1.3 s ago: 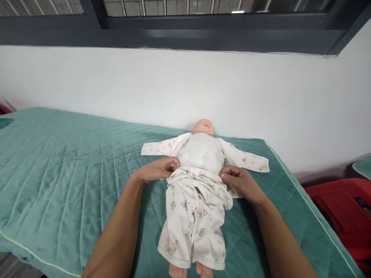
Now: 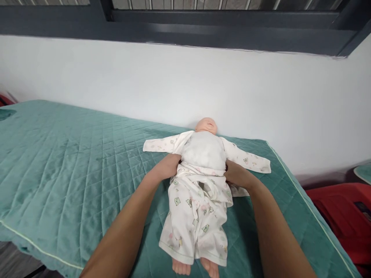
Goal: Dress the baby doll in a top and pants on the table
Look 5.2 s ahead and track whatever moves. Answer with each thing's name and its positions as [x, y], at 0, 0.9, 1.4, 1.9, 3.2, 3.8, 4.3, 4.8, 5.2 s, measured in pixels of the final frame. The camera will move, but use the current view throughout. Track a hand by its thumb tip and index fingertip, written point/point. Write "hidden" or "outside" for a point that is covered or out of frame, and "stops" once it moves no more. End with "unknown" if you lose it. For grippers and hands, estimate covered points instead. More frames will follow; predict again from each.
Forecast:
white patterned baby pants: [197, 210] [203, 208] [202, 209] [202, 208] [203, 205] [203, 206] [203, 205] [203, 209] [203, 203]
left hand: [180, 167]/[181, 169] [189, 169]/[196, 166] [188, 167]/[193, 166] [188, 168]/[192, 166] [196, 160]/[195, 160] [187, 164]/[192, 163] [184, 157]/[185, 156] [195, 169]/[192, 167] [193, 149]/[188, 152]

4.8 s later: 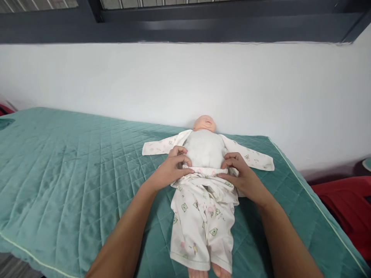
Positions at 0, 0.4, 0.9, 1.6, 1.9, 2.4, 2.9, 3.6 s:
white patterned baby pants: [204, 212] [204, 206] [204, 202] stops
left hand: [194, 170]/[191, 168] [192, 149]/[186, 153] [202, 163]/[196, 158] [194, 143]/[187, 147] [186, 148]/[185, 151] [182, 157]/[181, 154] [182, 153]/[182, 153] [180, 158]/[185, 159]
right hand: [219, 173]/[223, 169] [218, 155]/[226, 160] [216, 150]/[220, 156] [227, 144]/[225, 149] [228, 148]/[232, 153] [228, 165]/[225, 163] [226, 168]/[225, 163] [224, 161]/[223, 163]

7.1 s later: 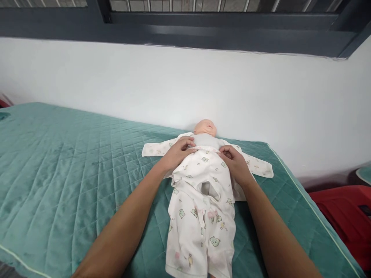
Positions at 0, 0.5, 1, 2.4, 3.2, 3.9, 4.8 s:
white patterned baby pants: [203, 205] [203, 199] [202, 195] [201, 195] [203, 195] [203, 196] [203, 206]
left hand: [196, 150]/[196, 149] [196, 141]/[191, 144] [195, 139]/[193, 141] [170, 175]/[175, 164] [207, 250]/[215, 252] [167, 250]/[176, 234] outside
right hand: [218, 152]/[220, 153] [213, 145]/[222, 152] [216, 143]/[218, 149] [234, 201]/[229, 181] [232, 265]/[226, 267] outside/[198, 267] outside

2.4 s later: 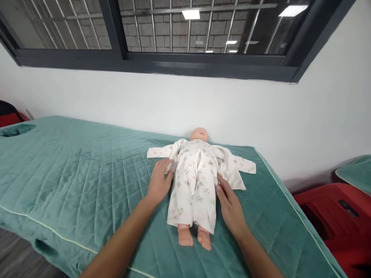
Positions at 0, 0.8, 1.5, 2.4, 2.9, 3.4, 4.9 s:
white patterned baby pants: [195, 184] [194, 185] [192, 186] [187, 192] [187, 193] [190, 188] [201, 185]
left hand: [171, 169]/[175, 161] [197, 218]/[203, 221] [168, 223]/[175, 211] [164, 241]/[167, 239] [178, 236]/[183, 229] [178, 241]/[181, 237] [188, 183]/[188, 173]
right hand: [218, 186]/[216, 174] [214, 226]/[210, 229] [199, 233]/[190, 226] [196, 239]/[187, 238] [196, 242]/[187, 244] [195, 249]/[182, 237] [216, 186]/[208, 185]

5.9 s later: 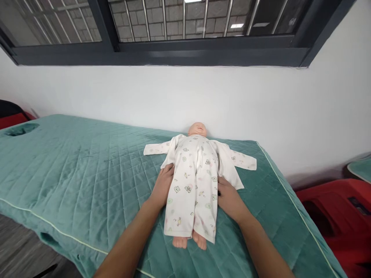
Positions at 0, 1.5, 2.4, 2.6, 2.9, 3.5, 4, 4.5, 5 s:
white patterned baby pants: [194, 184] [189, 192] stops
white patterned baby top: [199, 155] [198, 158] [194, 156] [193, 159] [194, 161] [196, 163] [196, 168] stops
left hand: [180, 178]/[185, 171] [167, 162]/[165, 160] [172, 153]/[171, 153] [169, 144]/[172, 145] [193, 171]/[194, 175] [191, 137]/[194, 140] [191, 133]/[193, 136] [192, 138]/[195, 138] [194, 136]/[196, 138]
right hand: [212, 191]/[202, 184] [242, 173]/[240, 170] [204, 179]/[201, 169] [207, 181]/[207, 177] [207, 190]/[207, 193] [202, 137]/[204, 144] [200, 140]/[201, 145] [201, 137]/[197, 138] [199, 140]/[196, 139]

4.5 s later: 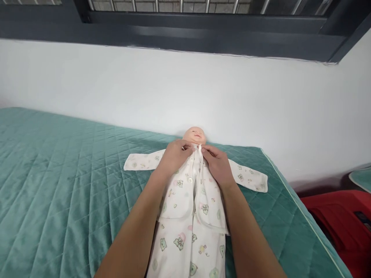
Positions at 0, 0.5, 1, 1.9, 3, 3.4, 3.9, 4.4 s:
left hand: [191, 148]/[194, 148] [193, 146]/[196, 149] [195, 150]/[196, 150] [193, 153]/[195, 149] [191, 148]/[196, 151] [193, 149]/[196, 153] [189, 150]/[196, 149] [192, 164]/[195, 161]
right hand: [203, 149]/[197, 148] [199, 151]/[195, 150] [200, 151]/[196, 149] [199, 155]/[197, 153] [205, 155]/[195, 151] [204, 154]/[195, 151] [214, 158]/[207, 152] [197, 171]/[199, 167]

